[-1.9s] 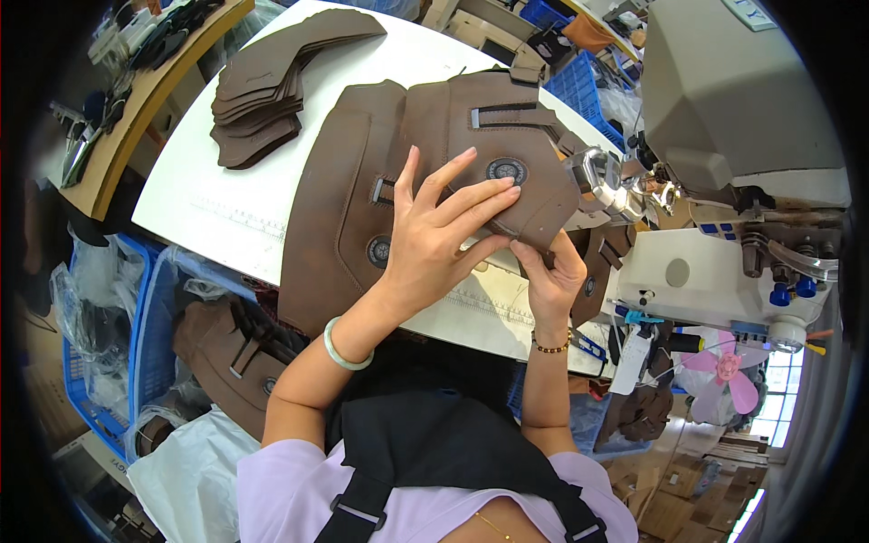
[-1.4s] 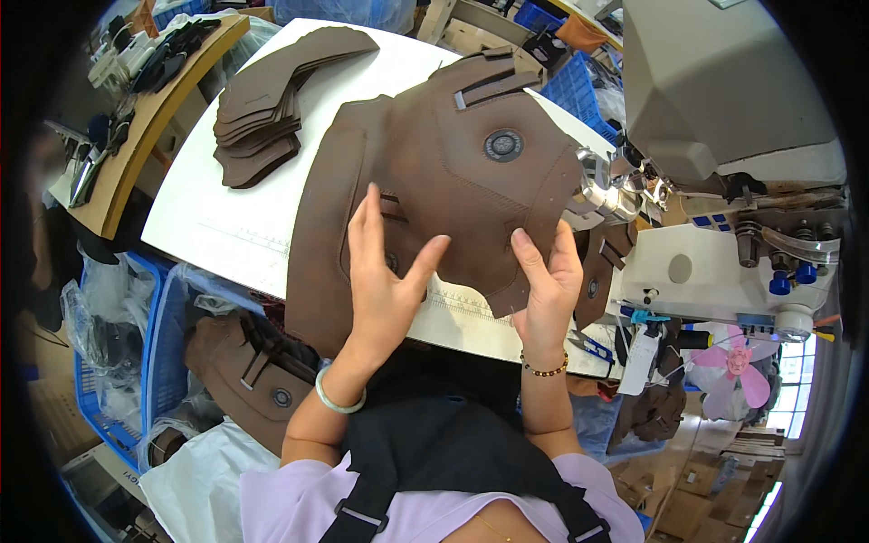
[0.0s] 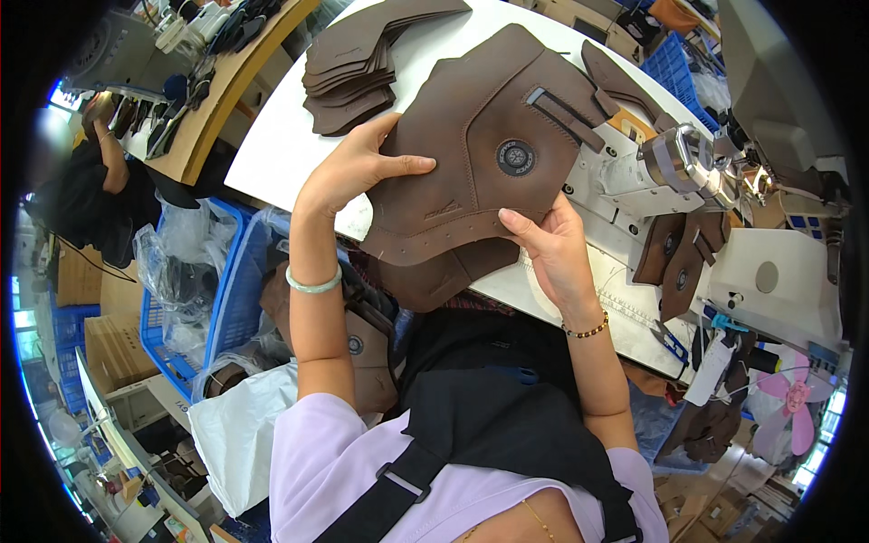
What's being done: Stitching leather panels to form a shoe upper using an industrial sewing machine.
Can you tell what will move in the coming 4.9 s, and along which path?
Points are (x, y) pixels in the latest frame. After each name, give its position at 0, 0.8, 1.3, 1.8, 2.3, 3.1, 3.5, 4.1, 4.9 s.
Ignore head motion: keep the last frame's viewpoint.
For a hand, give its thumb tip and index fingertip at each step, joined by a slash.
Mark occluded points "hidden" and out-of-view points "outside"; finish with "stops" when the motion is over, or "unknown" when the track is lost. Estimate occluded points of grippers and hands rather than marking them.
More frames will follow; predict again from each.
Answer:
brown leather shoe upper with dial and stitched collar: (475, 145) (484, 147) (479, 150) (469, 141) (481, 129) (492, 90) outside outside outside
left hand: (434, 163)/(426, 131) (430, 171)/(423, 141) (434, 168)/(429, 135) (380, 219)/(387, 173) (380, 211)/(374, 158) (435, 152)/(439, 130) outside outside outside
right hand: (509, 211)/(512, 183) (541, 244)/(520, 199) (535, 227)/(533, 202) (535, 216)/(535, 191) (533, 207)/(533, 179) (530, 182)/(535, 160) (535, 159)/(532, 146) (547, 162)/(550, 160) (537, 174)/(540, 173)

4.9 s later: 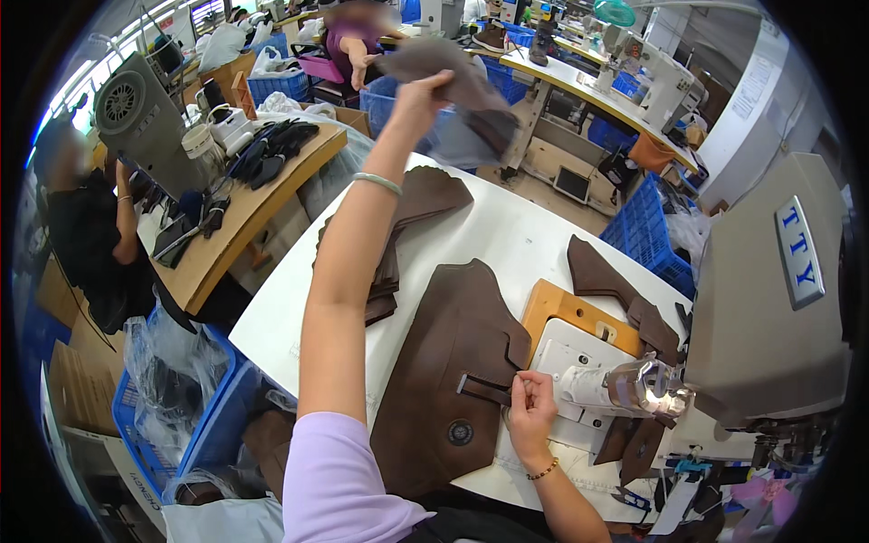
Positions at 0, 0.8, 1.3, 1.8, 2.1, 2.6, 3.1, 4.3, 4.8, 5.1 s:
brown leather shoe upper with dial and stitched collar: (455, 84) (414, 41) hidden hidden hidden hidden hidden hidden hidden hidden
brown leather shoe upper with dial and strap: (448, 380) (448, 380) (448, 380) (448, 380) (448, 380) (444, 399) (442, 414) (387, 410) (454, 391) (448, 393)
left hand: (452, 74)/(453, 74) (532, 123)/(517, 124) (531, 156)/(518, 153) (487, 131)/(479, 141) (442, 292)/(416, 293) (405, 466)/(369, 435) (437, 504)/(447, 482) (350, 431)/(349, 404) (382, 437)/(374, 420) (362, 434)/(359, 412)
right hand: (517, 379)/(520, 378) (515, 384)/(520, 381) (512, 384)/(516, 381) (529, 370)/(533, 367) (530, 383)/(532, 386) (490, 448)/(492, 432) (477, 465)/(472, 445) (422, 408)/(411, 391) (422, 456)/(409, 465) (436, 451)/(413, 437)

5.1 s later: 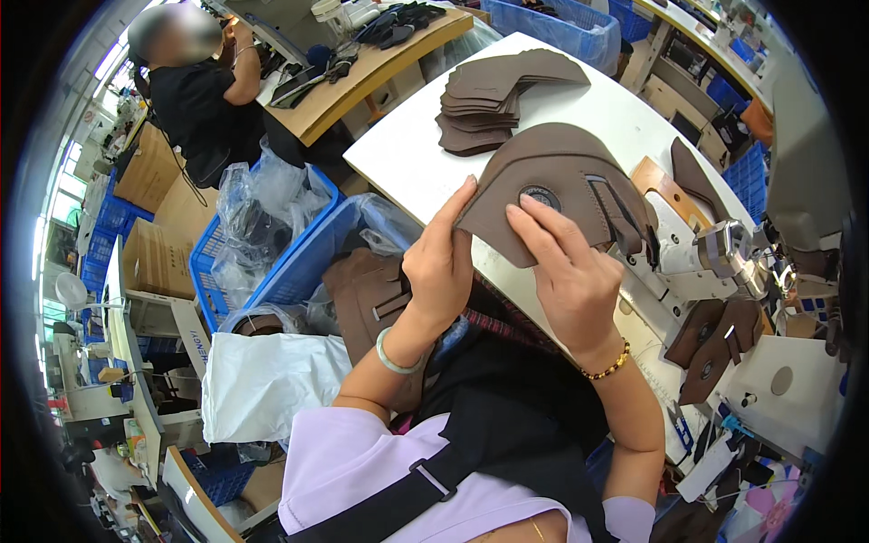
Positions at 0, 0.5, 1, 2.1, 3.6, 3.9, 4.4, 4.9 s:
brown leather shoe upper with dial and strap: (557, 187) (565, 208) (567, 209) (572, 192) (664, 96) (665, 103) (676, 118) (676, 122)
left hand: (463, 224)/(471, 185) (458, 230)/(468, 183) (482, 223)/(471, 186) (482, 214)/(473, 184) (615, 77)/(616, 66) (617, 79)/(619, 72) (608, 80)/(618, 83) (612, 86)/(620, 87)
right hand: (535, 241)/(519, 209) (522, 253)/(496, 220) (513, 259)/(490, 225) (520, 244)/(495, 216) (639, 112)/(623, 76) (638, 113)/(626, 79) (630, 114)/(621, 84) (627, 117)/(626, 89)

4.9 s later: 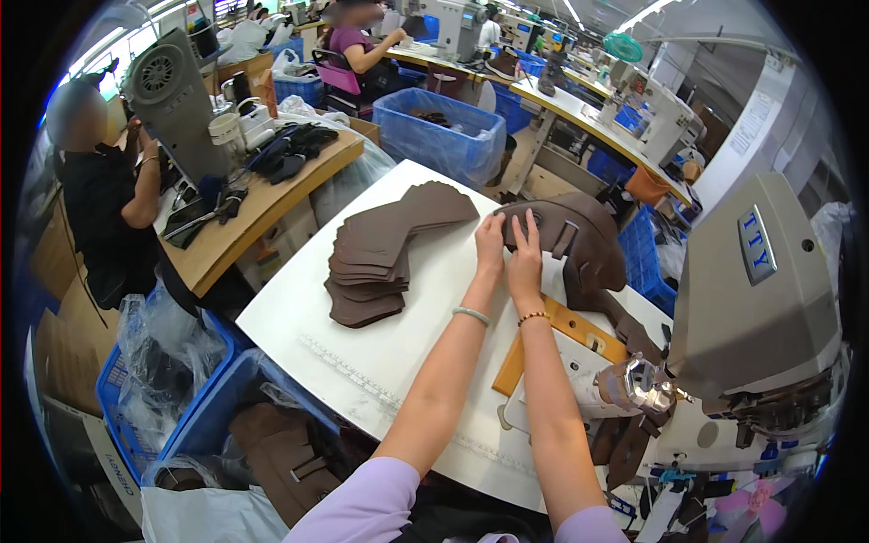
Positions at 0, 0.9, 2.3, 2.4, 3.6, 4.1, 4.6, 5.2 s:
brown leather shoe upper with dial and strap: (563, 231) (565, 231) (562, 228) (562, 227) (397, 397) (482, 47) hidden hidden
left hand: (499, 213)/(508, 213) (498, 212)/(505, 213) (493, 206)/(487, 204) (490, 203)/(476, 200) (385, 325)/(388, 327) (421, 39)/(421, 53) (415, 66)/(413, 66) (468, 241)/(481, 229)
right hand: (515, 245)/(514, 216) (513, 249)/(512, 217) (520, 243)/(514, 217) (520, 243)/(515, 216) (489, 248)/(479, 243) (501, 255)/(490, 250) stops

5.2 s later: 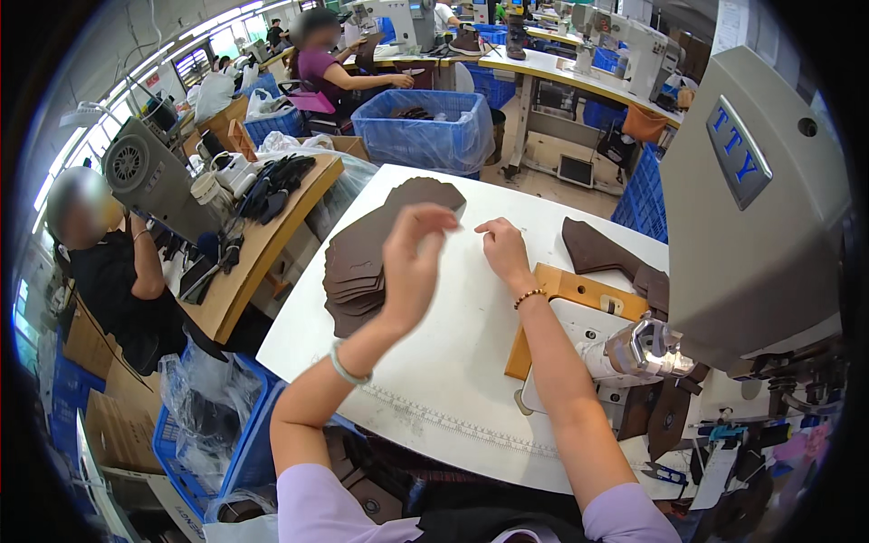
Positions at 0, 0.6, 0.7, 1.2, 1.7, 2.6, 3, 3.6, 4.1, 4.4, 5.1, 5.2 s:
angled brown leather panel with dial and strap: (672, 411) (672, 411) (672, 411) (672, 411) (665, 387) (714, 406) (695, 434) (608, 447) (577, 455) (597, 441) (610, 444) (616, 442)
curved plain brown leather piece: (369, 233) (369, 233) (369, 233) (369, 233) (386, 227) (401, 206) (458, 236) (499, 312) (499, 312) (499, 312) (446, 281) (457, 263)
left hand: (437, 233)/(446, 217) (487, 311)/(494, 314) (481, 306)/(486, 309) (475, 301)/(481, 308) (391, 241)/(366, 199) (395, 222)/(361, 199) (462, 255)/(427, 227) (541, 414)/(523, 395) (511, 415)/(493, 398) (516, 401)/(491, 393) (509, 277)/(488, 225) (509, 273)/(490, 221)
right hand: (490, 233)/(478, 233) (505, 222)/(495, 214) (482, 234)/(474, 214) (638, 423)/(642, 422) (663, 324)/(697, 304) (755, 340)/(744, 333) (730, 413)/(721, 393) (638, 448)/(656, 417) (653, 446)/(648, 433) (662, 400)/(683, 377) (653, 422)/(657, 393) (657, 425)/(659, 393)

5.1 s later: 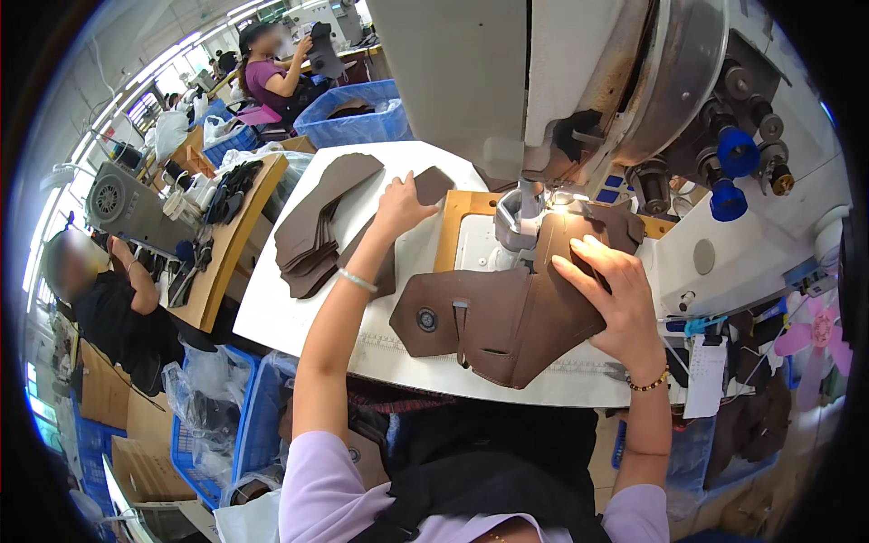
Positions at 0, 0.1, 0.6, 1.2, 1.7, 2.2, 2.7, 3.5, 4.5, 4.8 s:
angled brown leather panel with dial and strap: (509, 312) (516, 311) (523, 325) stops
curved plain brown leather piece: (380, 228) (379, 206) (450, 265) (455, 256) (455, 252) (458, 247) (458, 245) (455, 242) (459, 244) (450, 244)
left hand: (435, 212)/(407, 172) (425, 204)/(401, 165) (449, 309)/(494, 247) (508, 274)/(518, 234) (512, 261)/(531, 232) (517, 253)/(534, 224) (520, 246)/(532, 218) (521, 246)/(531, 217) (505, 276)/(530, 235) (508, 277)/(533, 237)
right hand: (587, 305)/(563, 262) (593, 308)/(567, 263) (564, 299)/(559, 254) (566, 296)/(560, 269) (573, 294)/(556, 275) (570, 294)/(557, 270) (573, 289)/(562, 263) stops

